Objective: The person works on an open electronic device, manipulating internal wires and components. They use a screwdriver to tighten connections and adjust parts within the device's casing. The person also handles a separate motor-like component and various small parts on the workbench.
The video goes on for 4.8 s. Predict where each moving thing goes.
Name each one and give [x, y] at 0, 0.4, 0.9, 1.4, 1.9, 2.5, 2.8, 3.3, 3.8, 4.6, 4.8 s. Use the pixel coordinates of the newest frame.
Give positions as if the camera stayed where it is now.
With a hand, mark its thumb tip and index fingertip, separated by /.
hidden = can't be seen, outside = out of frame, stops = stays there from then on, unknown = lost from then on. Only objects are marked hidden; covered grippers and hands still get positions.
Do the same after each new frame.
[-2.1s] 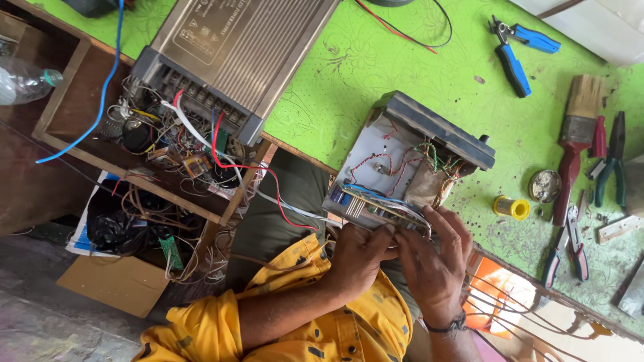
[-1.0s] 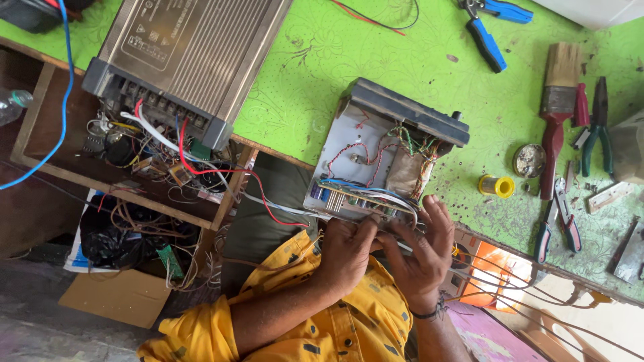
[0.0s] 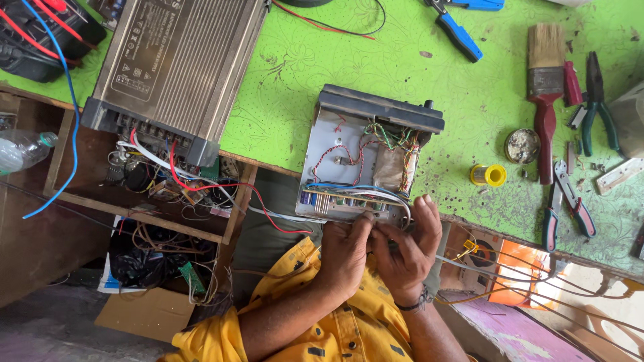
open electronic device with black front panel: [366, 159] [364, 159] [361, 160] [360, 159] [363, 159] [362, 162] [362, 158] [323, 140] [325, 137] [225, 0] [187, 16]
left hand: [369, 215]/[379, 225] [368, 216]/[376, 228] [366, 215]/[373, 229] [363, 215]/[372, 228] [369, 217]/[379, 222] [369, 220]/[379, 228] [366, 224]/[377, 230] [299, 222]/[296, 201] [320, 247]/[292, 203] [230, 110]/[207, 97] [197, 102]/[173, 89]
right hand: [378, 227]/[387, 220] [377, 229]/[386, 221] [376, 230]/[379, 219] [373, 229]/[380, 222] [377, 229]/[385, 222] [374, 232]/[381, 226] [378, 234]/[386, 226] [410, 262]/[420, 250] [428, 263]/[444, 252] unknown

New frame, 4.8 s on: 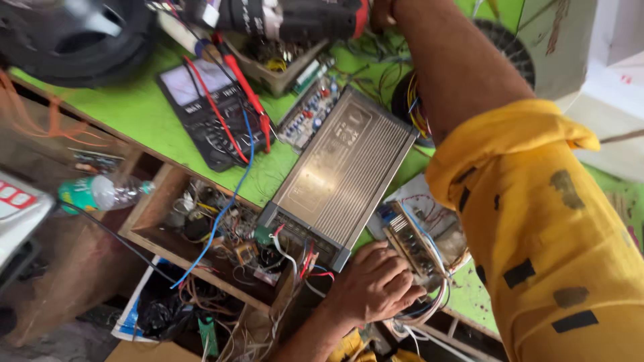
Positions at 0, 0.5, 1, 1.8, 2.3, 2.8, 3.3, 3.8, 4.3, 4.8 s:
open electronic device with black front panel: [423, 229] [419, 253] [569, 361] [550, 293] [539, 281] [533, 276] [528, 276] [526, 274] [518, 262] [523, 265]
red-handled screwdriver: hidden hidden outside outside outside outside outside outside [491, 361] outside
left hand: [421, 293]/[405, 280] [390, 311]/[390, 308] outside [517, 339]/[501, 328] [502, 324]/[489, 321] [498, 318]/[487, 322] [489, 323]/[486, 312] [480, 303]/[479, 302] [468, 298]/[487, 292] [470, 299]/[486, 296]

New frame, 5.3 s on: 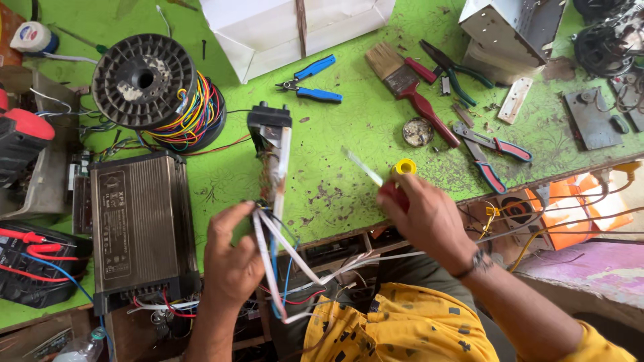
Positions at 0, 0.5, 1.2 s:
open electronic device with black front panel: [270, 169] [316, 173] [323, 171]
red-handled screwdriver: [387, 188] [383, 134] [383, 134]
yellow solder spool: [404, 169] [396, 110] [396, 110]
paintbrush with dark red handle: [408, 90] [425, 79] [474, 53]
green-handled pliers: [451, 68] [451, 68] [476, 78]
wire stripper with red and grey handles: [485, 153] [517, 148] [495, 142]
small pink-handled screwdriver: [421, 70] [421, 70] [442, 52]
left hand: [271, 235]/[261, 231] [327, 238]/[334, 223] [347, 225]/[349, 212]
right hand: [378, 199]/[390, 191] [454, 121]/[471, 114] [502, 99]/[514, 88]

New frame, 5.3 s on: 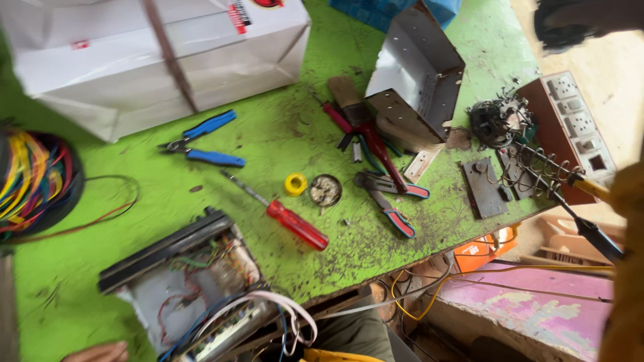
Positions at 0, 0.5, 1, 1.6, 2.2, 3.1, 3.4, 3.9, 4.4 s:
round speaker magnet covered in screws: [563, 25] [402, 295] [368, 275] [381, 275] stops
right hand: [510, 27]/[540, 1] [411, 346]/[373, 266] [386, 326]/[337, 264] [392, 314]/[411, 294] [396, 301]/[399, 284] [401, 300]/[400, 295] [415, 295]/[417, 291] outside outside

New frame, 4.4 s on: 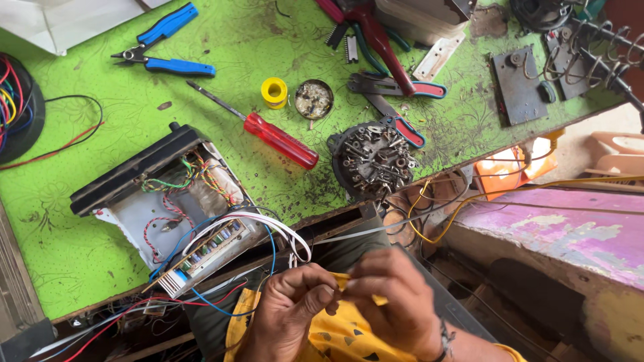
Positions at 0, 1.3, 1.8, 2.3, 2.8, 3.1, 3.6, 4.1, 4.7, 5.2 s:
small metal screw: [340, 293] [319, 291] [322, 285] [325, 285] [323, 290] [326, 294] [327, 304] [329, 309] [323, 302] [331, 301]
left hand: [328, 296]/[334, 295] [316, 297]/[318, 285] [319, 288]/[323, 279] [319, 296]/[319, 287] [319, 296]/[321, 287] [319, 298]/[320, 289] [321, 307]/[319, 298] [326, 310]/[324, 300] [324, 302]/[319, 295] [331, 305]/[326, 297]
right hand: [352, 282]/[357, 278] [410, 186]/[412, 176] [432, 220]/[431, 221] [339, 288]/[334, 282] [331, 299]/[326, 294] [335, 299]/[330, 293] [333, 308]/[335, 302] [335, 305]/[336, 305] [330, 302]/[334, 300] [337, 298]/[336, 298]

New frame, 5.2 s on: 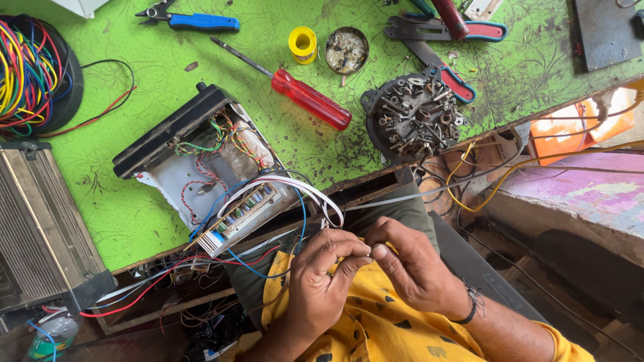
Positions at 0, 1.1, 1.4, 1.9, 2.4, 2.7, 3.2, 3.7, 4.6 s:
round speaker magnet covered in screws: [414, 118] [452, 116] [445, 123] [403, 128] stops
small metal screw: [369, 252] hidden hidden [315, 222] [276, 245] [284, 246] [296, 248] [300, 245] [305, 240]
left hand: [369, 257]/[364, 248] [443, 122]/[438, 101] [445, 126]/[442, 95] [306, 233]/[312, 217] [268, 253]/[278, 245] [274, 248]/[285, 244] [291, 252]/[300, 244] [299, 252]/[309, 240] [303, 249]/[313, 241]
right hand: [375, 250]/[374, 251] [501, 105]/[502, 109] [496, 116]/[499, 111] [328, 221]/[337, 196] [286, 250]/[277, 238] [281, 255]/[270, 248] [299, 259]/[289, 248] [311, 253]/[298, 245] [311, 253]/[303, 239]

